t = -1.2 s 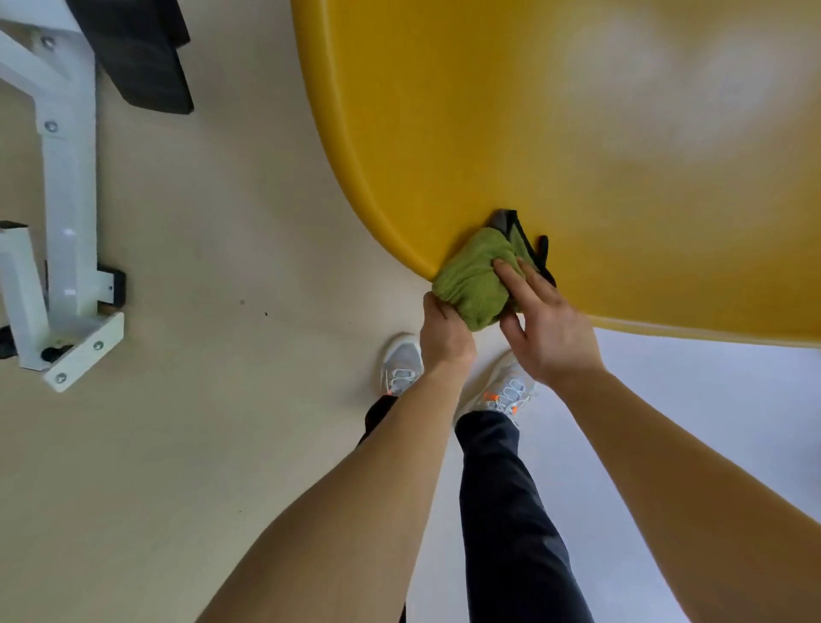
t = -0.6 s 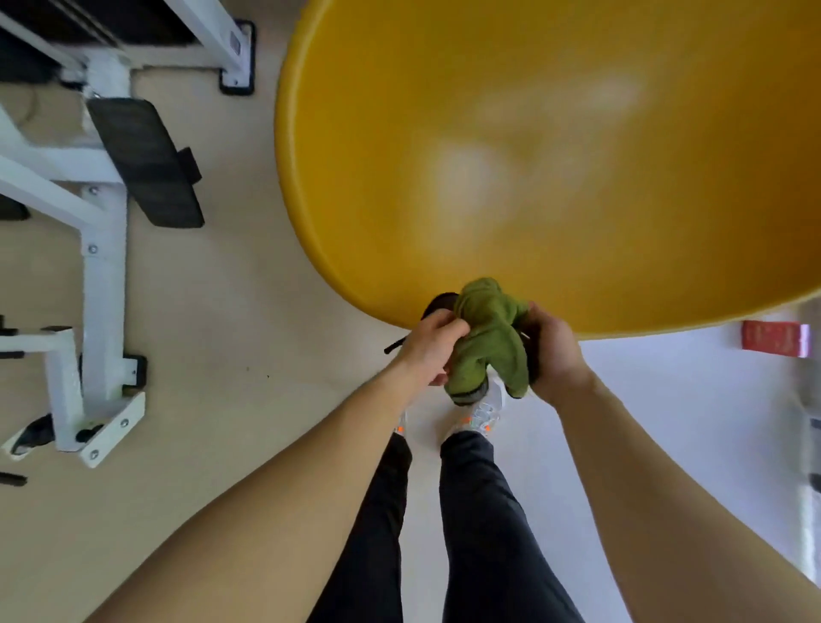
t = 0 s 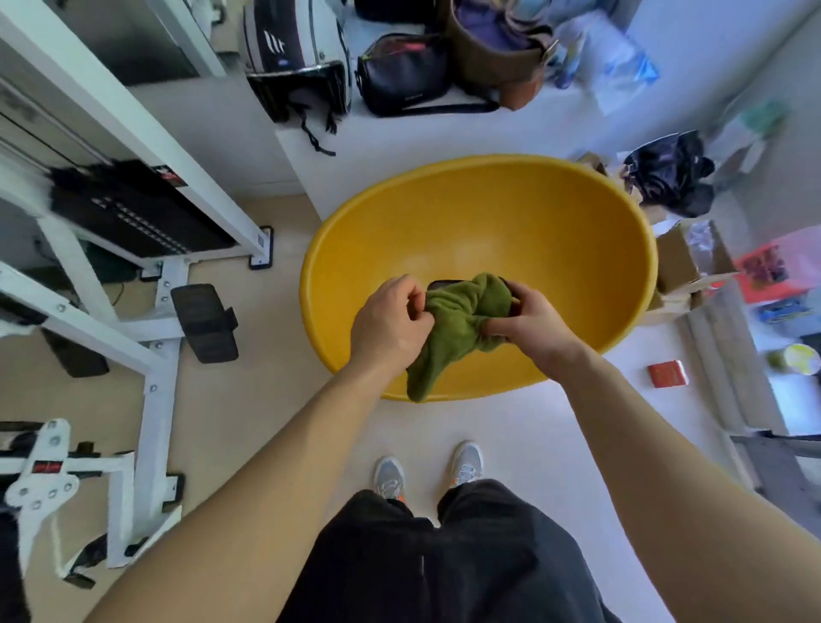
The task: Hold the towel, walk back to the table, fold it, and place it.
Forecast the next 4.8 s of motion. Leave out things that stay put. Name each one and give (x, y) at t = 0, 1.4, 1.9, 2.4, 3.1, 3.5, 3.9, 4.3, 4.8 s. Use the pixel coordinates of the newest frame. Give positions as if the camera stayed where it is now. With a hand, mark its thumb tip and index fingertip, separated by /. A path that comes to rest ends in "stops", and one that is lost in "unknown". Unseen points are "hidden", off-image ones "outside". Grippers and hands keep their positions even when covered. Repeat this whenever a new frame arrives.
green and gray towel: (458, 321) outside outside hidden hidden hidden hidden hidden hidden
left hand: (422, 315)/(418, 311) (665, 533)/(648, 511) unknown
right hand: (482, 332)/(480, 295) outside unknown

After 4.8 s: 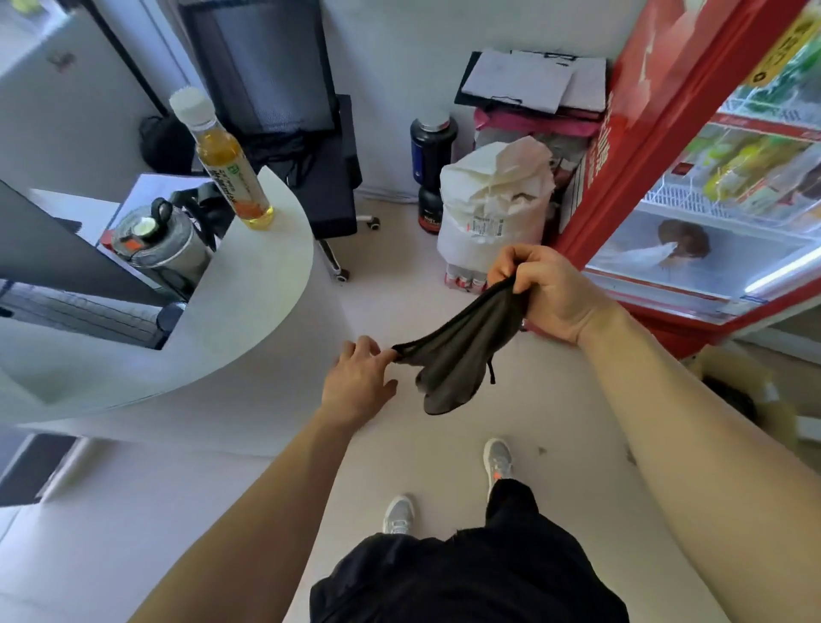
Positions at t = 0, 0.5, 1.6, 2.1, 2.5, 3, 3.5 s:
green and gray towel: (462, 347) (485, 275) (478, 292) (478, 281) (450, 238) (470, 290) (443, 318)
left hand: (395, 380)/(392, 355) (408, 296)/(399, 283) (461, 264)/(447, 266) (453, 292)/(428, 267) (422, 177)/(417, 189) (428, 299)/(427, 308) (427, 336)/(406, 310)
right hand: (516, 295)/(512, 279) (546, 237)/(549, 221) (464, 269)/(460, 254) (477, 239)/(451, 220) (483, 236)/(438, 238) (459, 266)/(445, 264) (457, 306)/(430, 280)

